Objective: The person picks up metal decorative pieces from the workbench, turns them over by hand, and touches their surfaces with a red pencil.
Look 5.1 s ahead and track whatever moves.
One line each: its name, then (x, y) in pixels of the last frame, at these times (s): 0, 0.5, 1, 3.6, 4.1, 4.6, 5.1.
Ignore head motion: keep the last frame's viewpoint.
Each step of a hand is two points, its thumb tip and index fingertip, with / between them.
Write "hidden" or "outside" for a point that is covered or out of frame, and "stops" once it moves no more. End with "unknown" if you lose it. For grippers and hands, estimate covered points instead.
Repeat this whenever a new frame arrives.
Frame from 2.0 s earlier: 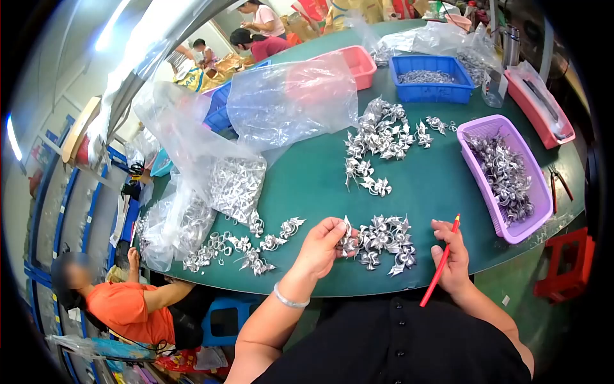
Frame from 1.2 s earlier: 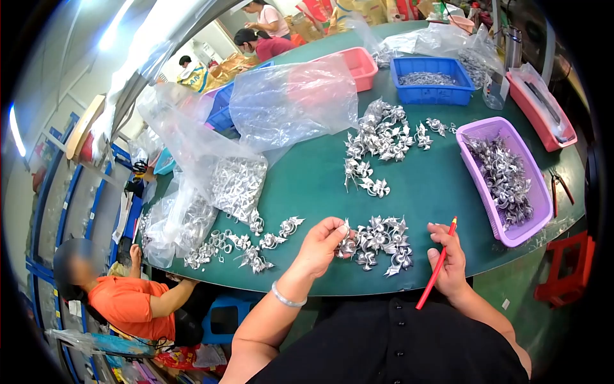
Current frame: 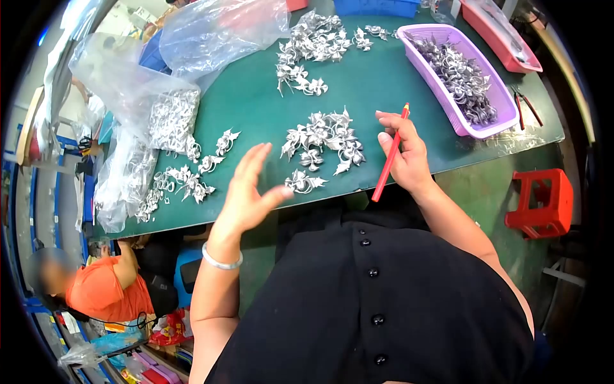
red pencil: (390, 153) (391, 153) (395, 151) hidden hidden (320, 86) (316, 70)
silver metal flower ornament: (304, 182) (303, 160) stops
silver metal flower ornament: (311, 86) (311, 86) (311, 86) hidden hidden hidden (309, 72)
left hand: (284, 192)/(269, 146) (308, 173)/(295, 128) (391, 194)/(433, 144) unknown
right hand: (382, 138)/(384, 123) (383, 138)/(385, 123) (387, 126)/(386, 113) unknown

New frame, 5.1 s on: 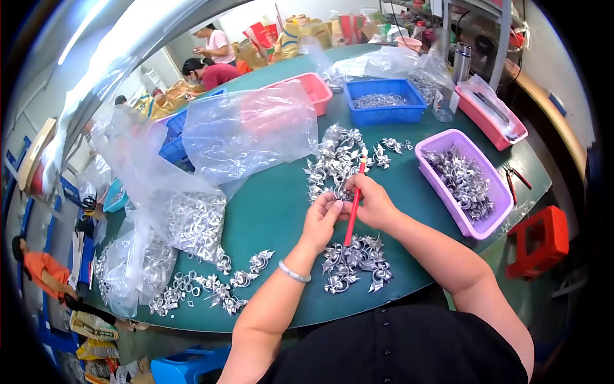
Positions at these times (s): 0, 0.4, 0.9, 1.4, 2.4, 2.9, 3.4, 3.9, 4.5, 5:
red pencil: (355, 202) (365, 204) (373, 208) (374, 207) (376, 208) (377, 208) (379, 208) (384, 200) (386, 199) (391, 193)
left hand: (339, 202)/(341, 196) (337, 197)/(343, 195) (333, 205)/(342, 196) (334, 211)/(339, 196) (325, 201)/(335, 192) (322, 199)/(339, 197) (323, 200)/(342, 199) (328, 202)/(342, 207) (330, 204)/(341, 211) (328, 202)/(338, 212)
right hand: (344, 205)/(351, 189) (353, 200)/(356, 189) (359, 197)/(359, 196) (359, 198)/(357, 190) (361, 197)/(358, 189) (361, 196)/(361, 194) (360, 196)/(357, 195) (363, 190)/(361, 194) (363, 191)/(363, 196) (366, 185)/(361, 187)

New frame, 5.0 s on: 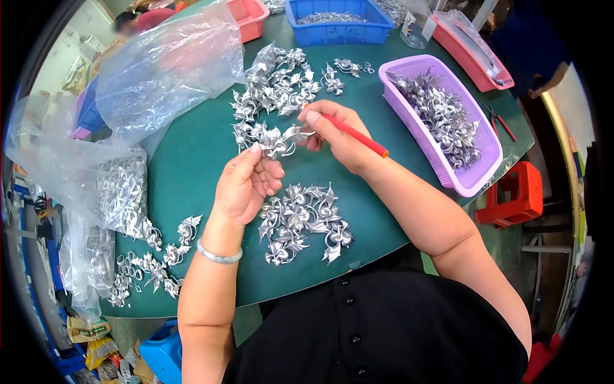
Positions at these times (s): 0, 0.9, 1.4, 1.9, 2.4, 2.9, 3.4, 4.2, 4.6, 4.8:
red pencil: (346, 130) (331, 140) (332, 141) (332, 142) (336, 142) stops
right hand: (307, 119)/(301, 121) (300, 130)/(295, 120) (301, 128)/(293, 121) (300, 129)/(293, 126) (299, 128)/(295, 134) (300, 128)/(294, 133) (299, 128)/(293, 133) (300, 130)/(293, 136) (301, 130)/(291, 135) (303, 126)/(291, 128)

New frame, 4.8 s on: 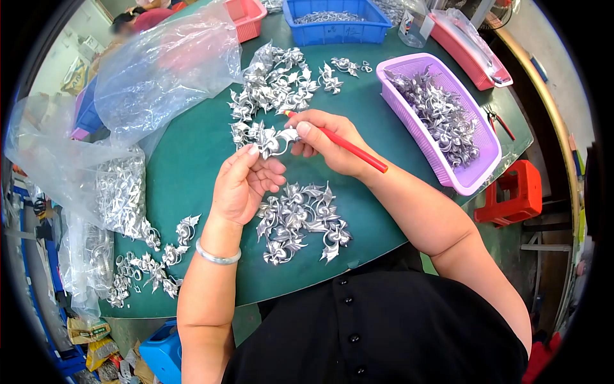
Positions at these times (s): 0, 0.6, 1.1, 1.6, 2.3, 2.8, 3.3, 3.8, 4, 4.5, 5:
red pencil: (337, 140) (339, 131) (338, 127) (335, 132) stops
left hand: (249, 147)/(271, 151) (248, 149)/(272, 150) (247, 147)/(271, 148) (249, 149)/(267, 134) (253, 153)/(262, 130) (256, 154)/(259, 128) (259, 155)/(259, 127) (264, 158)/(258, 126) (265, 159)/(257, 127) (270, 160)/(258, 127) (272, 161)/(256, 126)
right hand: (300, 124)/(288, 127) (303, 126)/(288, 120) (304, 133)/(290, 110) (299, 145)/(287, 110) (298, 148)/(287, 112) (299, 137)/(289, 113) (301, 138)/(289, 112) (302, 140)/(290, 110) stops

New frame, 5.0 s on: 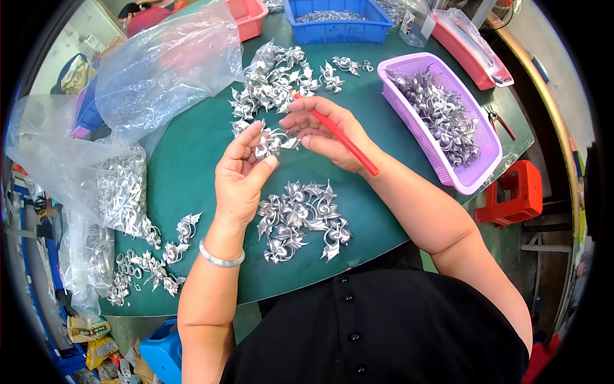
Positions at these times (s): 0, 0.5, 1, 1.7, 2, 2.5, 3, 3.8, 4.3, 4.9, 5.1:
red pencil: (336, 132) (332, 135) (325, 146) (323, 153) (327, 152) (326, 151) (326, 149) (329, 147) (332, 143) stops
left hand: (274, 159)/(258, 124) (275, 161)/(260, 124) (275, 160)/(259, 125) (279, 161)/(267, 128) (280, 162)/(272, 136) (275, 158)/(271, 145) (274, 157)/(268, 150) (277, 161)/(271, 150) stops
right hand: (307, 140)/(291, 108) (307, 145)/(289, 111) (296, 159)/(282, 124) (292, 161)/(282, 134) (292, 159)/(283, 133) (291, 158)/(287, 137) (293, 153)/(286, 132) (292, 152)/(287, 136) stops

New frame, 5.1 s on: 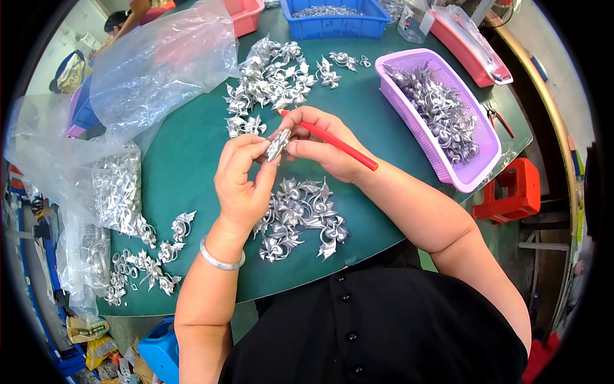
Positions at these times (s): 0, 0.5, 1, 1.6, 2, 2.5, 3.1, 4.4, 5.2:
red pencil: (327, 137) (330, 137) (330, 139) (320, 150) (329, 139) (332, 138) (330, 138) (335, 136) (372, 137)
silver metal flower ornament: (277, 145) (274, 145) (273, 141) (264, 136) (267, 135) (268, 140) (267, 143) (267, 146) (293, 165)
left hand: (272, 158)/(268, 144) (269, 156)/(266, 143) (267, 156)/(264, 135) (250, 147)/(251, 127) (250, 146)/(249, 123) (252, 149)/(254, 126) (268, 152)/(260, 131) (266, 156)/(264, 141) (283, 173)/(292, 163)
right hand: (289, 146)/(284, 132) (288, 136)/(285, 134) (289, 133)/(286, 132) (288, 151)/(285, 129) (293, 136)/(290, 109) (295, 129)/(290, 112) (295, 134)/(290, 109) (295, 131)/(291, 111) (333, 147)/(329, 144)

